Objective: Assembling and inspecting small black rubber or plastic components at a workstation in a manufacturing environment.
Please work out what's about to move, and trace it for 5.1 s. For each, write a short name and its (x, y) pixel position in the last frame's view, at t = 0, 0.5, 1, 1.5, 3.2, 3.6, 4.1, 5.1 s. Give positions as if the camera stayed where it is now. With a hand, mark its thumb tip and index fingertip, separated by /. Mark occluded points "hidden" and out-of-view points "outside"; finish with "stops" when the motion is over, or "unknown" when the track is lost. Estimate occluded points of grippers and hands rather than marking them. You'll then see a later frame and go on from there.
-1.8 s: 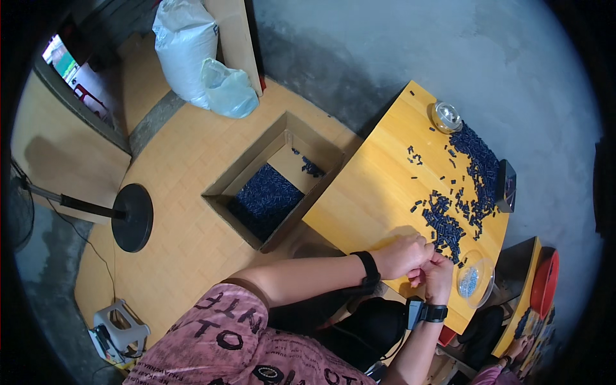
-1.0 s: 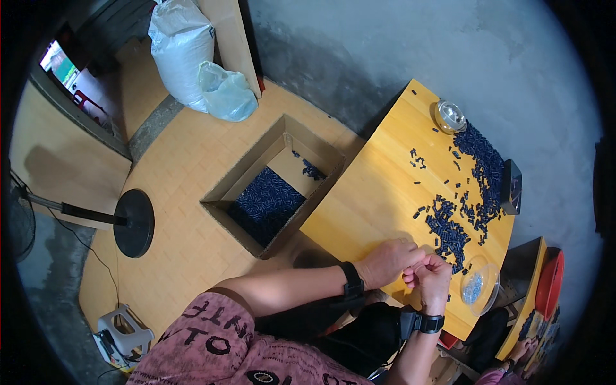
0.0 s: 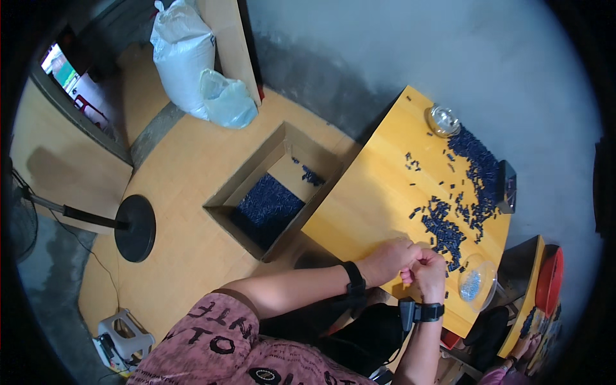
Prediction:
left hand: (410, 261)/(412, 258) (328, 214)/(331, 210) (273, 198)/(275, 184) (376, 257)/(383, 256) (413, 242)/(421, 239) (410, 243)/(418, 241) (410, 219)/(421, 215) (410, 232)/(415, 230)
right hand: (411, 258)/(408, 262) (427, 291)/(423, 293) (454, 314)/(456, 311) (479, 290)/(482, 288) (475, 286)/(478, 284) (476, 287)/(479, 285) (474, 289)/(477, 287) (474, 303)/(479, 295)

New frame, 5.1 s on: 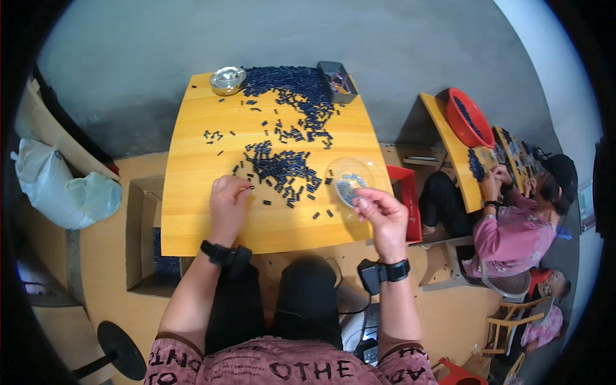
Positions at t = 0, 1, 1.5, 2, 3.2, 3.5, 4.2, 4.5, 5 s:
small black plastic housing: (251, 188) (306, 291) (306, 296) (298, 286) (242, 238) (236, 235) (237, 236) (237, 236) (263, 274)
tiny metal spring: (355, 193) (314, 290) (309, 297) hidden hidden hidden hidden hidden hidden
left hand: (247, 191)/(249, 186) (299, 296)/(302, 288) (299, 301)/(300, 296) (292, 293)/(293, 287) (238, 241)/(238, 237) (231, 237)/(231, 233) unknown
right hand: (362, 202)/(360, 190) (318, 294)/(320, 285) (314, 302)/(316, 294) (308, 302)/(303, 292) (298, 189)/(289, 175) (286, 191)/(273, 177) (264, 184)/(259, 180) (270, 197)/(267, 195) (286, 285)/(285, 274)

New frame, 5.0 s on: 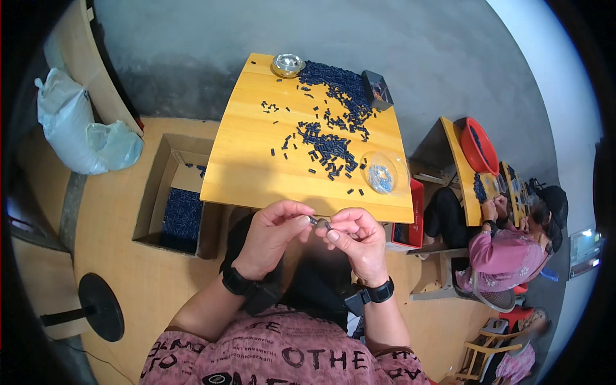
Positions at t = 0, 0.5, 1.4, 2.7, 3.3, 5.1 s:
small black plastic housing: (313, 220) (333, 253) (333, 258) (303, 219) (296, 190) hidden
small black plastic insert: (326, 224) (343, 258) (337, 264) (304, 222) hidden hidden
left hand: (305, 219)/(309, 211) (324, 251)/(330, 242) (324, 258)/(326, 254) (297, 219)/(306, 212) (292, 190)/(293, 186) (290, 186)/(293, 178)
right hand: (332, 232)/(333, 222) (347, 266)/(350, 255) (341, 269)/(343, 265) (307, 228)/(308, 225) (299, 194)/(303, 191) (288, 186)/(298, 188)

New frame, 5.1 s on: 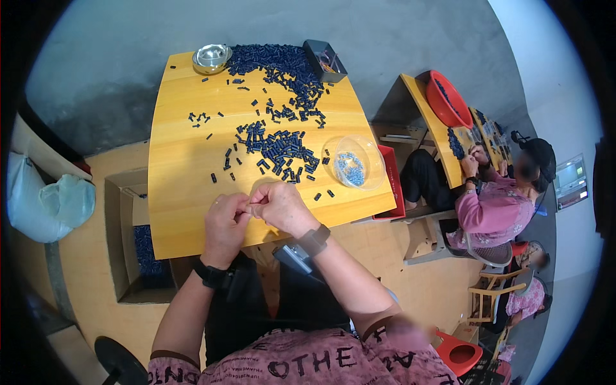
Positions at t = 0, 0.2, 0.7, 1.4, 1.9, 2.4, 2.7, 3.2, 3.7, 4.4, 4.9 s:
left hand: (245, 210)/(246, 201) (249, 207)/(252, 200) (250, 206)/(253, 200) (252, 206)/(257, 201) (186, 241)/(180, 232) (138, 267)/(132, 259) (141, 252)/(137, 244) (181, 243)/(182, 237) (198, 234)/(199, 228) (203, 184)/(201, 180) (210, 184)/(206, 183)
right hand: (245, 209)/(257, 206) (252, 205)/(257, 207) (256, 202)/(257, 204) (258, 201)/(259, 203) (245, 226)/(244, 221) (304, 238)/(304, 235) (361, 181)/(362, 178) (352, 166)/(342, 162) (345, 157)/(344, 156) (350, 155)/(352, 154) (361, 160)/(358, 154)

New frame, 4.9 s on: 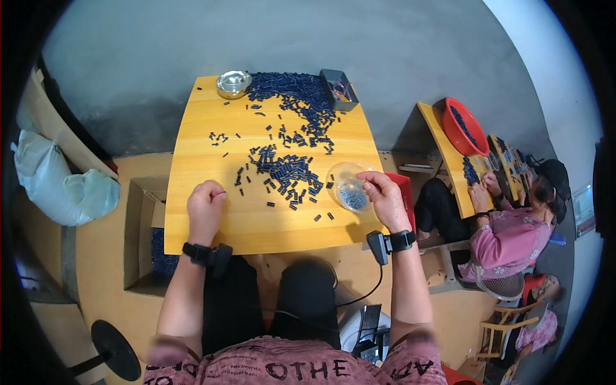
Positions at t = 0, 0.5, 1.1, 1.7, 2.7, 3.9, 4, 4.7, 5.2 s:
small black plastic housing: (224, 192) (284, 254) (305, 300) (308, 310) (302, 306) (219, 240) (219, 240) (246, 263) (285, 299)
small black plastic insert: (242, 192) (242, 192) (242, 192) (242, 192) (242, 192) (244, 190) (243, 191) (275, 245) (312, 300)
tiny metal spring: (357, 176) (344, 245) (317, 291) (312, 303) hidden hidden hidden hidden hidden
left hand: (222, 197)/(219, 196) (282, 256)/(285, 246) (300, 300)/(304, 287) (303, 306)/(305, 303) (294, 304)/(297, 300) (218, 242)/(221, 237) (219, 242)/(221, 237) (243, 262)/(247, 253) (276, 294)/(280, 285)
right hand: (364, 185)/(361, 180) (351, 243)/(346, 236) (322, 294)/(322, 286) (318, 304)/(317, 299) (313, 301)/(310, 293) (247, 193)/(248, 190) (247, 193)/(248, 189) (284, 260)/(284, 255) (320, 302)/(320, 293)

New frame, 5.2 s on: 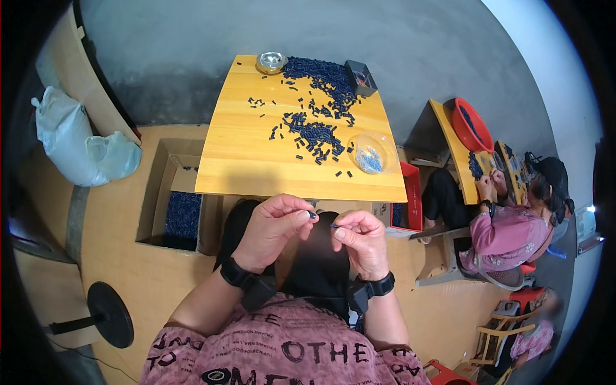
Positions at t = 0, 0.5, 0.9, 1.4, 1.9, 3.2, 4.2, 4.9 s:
small black plastic housing: (313, 215) (326, 229) (326, 231) (326, 232) (322, 233) (282, 153) hidden hidden
small black plastic insert: (334, 226) (339, 240) (336, 241) (329, 243) (322, 239) hidden hidden hidden
left hand: (303, 215)/(309, 207) (316, 230)/(322, 220) (317, 231)/(322, 224) (317, 233)/(322, 226) (313, 231)/(320, 229) (281, 155)/(278, 148) (281, 156)/(282, 152) (180, 189)/(178, 187)
right hand: (340, 232)/(341, 222) (334, 243)/(341, 233) (331, 243)/(337, 235) (329, 242)/(337, 241) (322, 239)/(328, 237) (288, 152)/(292, 150) (284, 158)/(291, 155) (312, 149)/(318, 148)

